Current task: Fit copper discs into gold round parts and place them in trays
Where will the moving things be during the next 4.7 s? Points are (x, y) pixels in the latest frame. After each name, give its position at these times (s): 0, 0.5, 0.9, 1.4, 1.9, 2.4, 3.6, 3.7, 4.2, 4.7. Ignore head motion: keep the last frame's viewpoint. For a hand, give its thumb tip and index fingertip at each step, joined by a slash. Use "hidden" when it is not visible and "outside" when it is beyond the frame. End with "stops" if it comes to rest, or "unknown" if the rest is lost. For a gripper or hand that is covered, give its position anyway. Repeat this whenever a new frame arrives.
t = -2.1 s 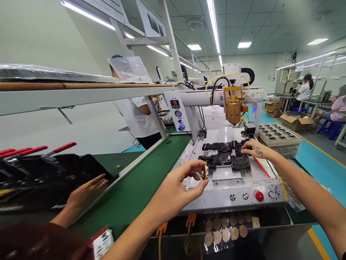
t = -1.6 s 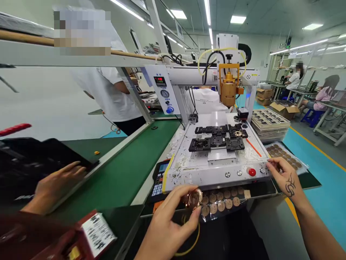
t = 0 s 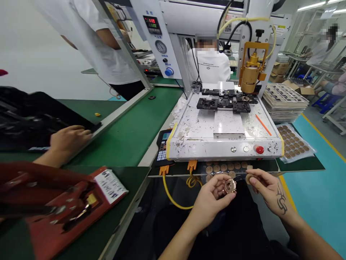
gold round part: (230, 186) (208, 202) (208, 205) (206, 206) (206, 208) (206, 208) (208, 209) (208, 209) (210, 206) (201, 203)
copper disc: (249, 178) (230, 190) (231, 195) (230, 197) (232, 195) (228, 199) (212, 209) (211, 209) (211, 206) (202, 206)
left hand: (236, 195)/(231, 181) (206, 202)/(213, 187) (204, 208)/(212, 189) (203, 207)/(211, 190) (202, 211)/(211, 192) (201, 211)/(210, 191) (205, 211)/(212, 191) (204, 211)/(212, 191) (213, 209)/(216, 191) (205, 209)/(201, 191)
right hand: (249, 178)/(246, 172) (231, 186)/(233, 189) (232, 189)/(238, 197) (231, 190)/(237, 199) (233, 188)/(239, 197) (229, 192)/(236, 200) (213, 203)/(220, 209) (212, 203)/(220, 209) (215, 200)/(222, 206) (206, 200)/(212, 201)

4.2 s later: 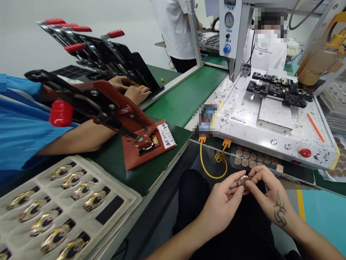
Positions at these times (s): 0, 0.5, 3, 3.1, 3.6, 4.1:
gold round part: (244, 183) (240, 175) hidden (146, 146) (148, 146) (148, 146)
gold round part: (147, 149) (147, 149) (37, 168) outside outside outside
copper disc: (244, 183) (240, 179) hidden (117, 154) (81, 169) hidden
red-handled toggle press lever: (61, 113) (61, 113) (61, 113) (61, 113) outside (71, 117)
left hand: (248, 187)/(249, 172) (241, 183)/(237, 167) (84, 163)/(85, 155) (54, 175)/(62, 163) outside/(19, 188) (68, 221)/(68, 197)
right hand: (249, 180)/(254, 188) (242, 176)/(244, 179) unknown

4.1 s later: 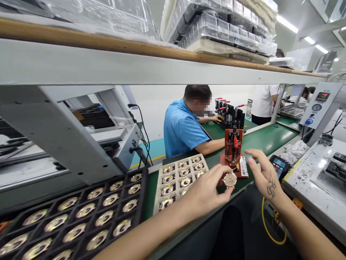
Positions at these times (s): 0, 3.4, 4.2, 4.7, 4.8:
gold round part: hidden (202, 207) outside outside outside
left hand: (228, 187)/(233, 175) (200, 206)/(197, 211) outside outside outside
right hand: (248, 159)/(240, 153) (263, 259)/outside (332, 252)/(329, 234) outside outside

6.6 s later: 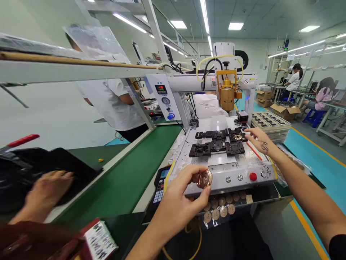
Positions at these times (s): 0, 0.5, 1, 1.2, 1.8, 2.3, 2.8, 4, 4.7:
gold round part: (204, 178) (225, 223) (226, 221) (227, 222) (227, 219) (231, 219) (211, 239) (204, 256) (205, 255)
copper disc: hidden hidden hidden hidden hidden (247, 213) (229, 226) (223, 245) (208, 256)
left hand: (204, 187)/(206, 174) (226, 233)/(229, 218) (228, 232)/(230, 221) (228, 233)/(230, 221) (228, 231)/(230, 221) (233, 229)/(233, 215) (209, 240)/(213, 223) (195, 259)/(206, 237) outside/(207, 234)
right hand: (246, 137)/(245, 136) (247, 199)/(247, 202) (238, 218)/(230, 218) (241, 218)/(234, 216) (239, 236)/(231, 241) (247, 211)/(244, 204) (228, 221)/(233, 225) (222, 233)/(230, 246) (209, 246)/(217, 257)

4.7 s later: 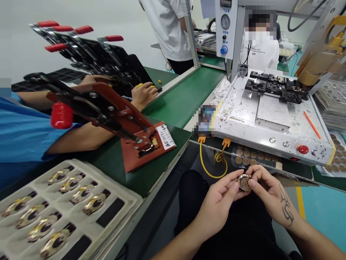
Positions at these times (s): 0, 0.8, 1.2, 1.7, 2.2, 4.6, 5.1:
gold round part: (146, 149) (146, 149) (146, 149) (146, 149) (146, 149) outside (66, 207)
gold round part: (244, 183) (244, 182) (240, 176) (235, 176) (228, 178) (150, 148) (150, 148)
copper disc: hidden hidden hidden hidden hidden outside (62, 209)
copper disc: (245, 184) (244, 183) (240, 179) (233, 180) (224, 183) (74, 172) hidden
red-handled toggle press lever: (62, 116) (62, 116) (62, 116) (62, 116) (62, 116) outside (37, 122)
left hand: (242, 183)/(246, 170) (245, 188)/(246, 172) (240, 183)/(238, 162) (235, 183)/(236, 180) (228, 181)/(227, 182) outside (61, 225)/(64, 200)
right hand: (249, 179)/(252, 189) (248, 183)/(252, 190) (242, 179)/(241, 179) (236, 177)/(233, 175) (230, 189)/(221, 174) unknown

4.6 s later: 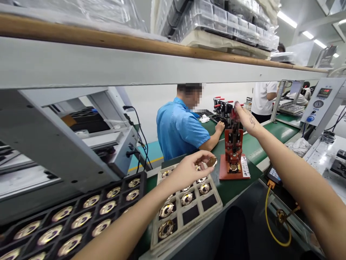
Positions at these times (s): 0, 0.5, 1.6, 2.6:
gold round part: (211, 162) (234, 184) (286, 208) outside
copper disc: (211, 162) (234, 183) (282, 206) outside
red-handled toggle press lever: (237, 109) (237, 144) stops
left hand: (212, 168)/(213, 161) (231, 190)/(237, 179) (291, 209)/(274, 204) outside
right hand: (238, 102)/(232, 115) (244, 162)/(236, 153) (289, 203)/(275, 203) unknown

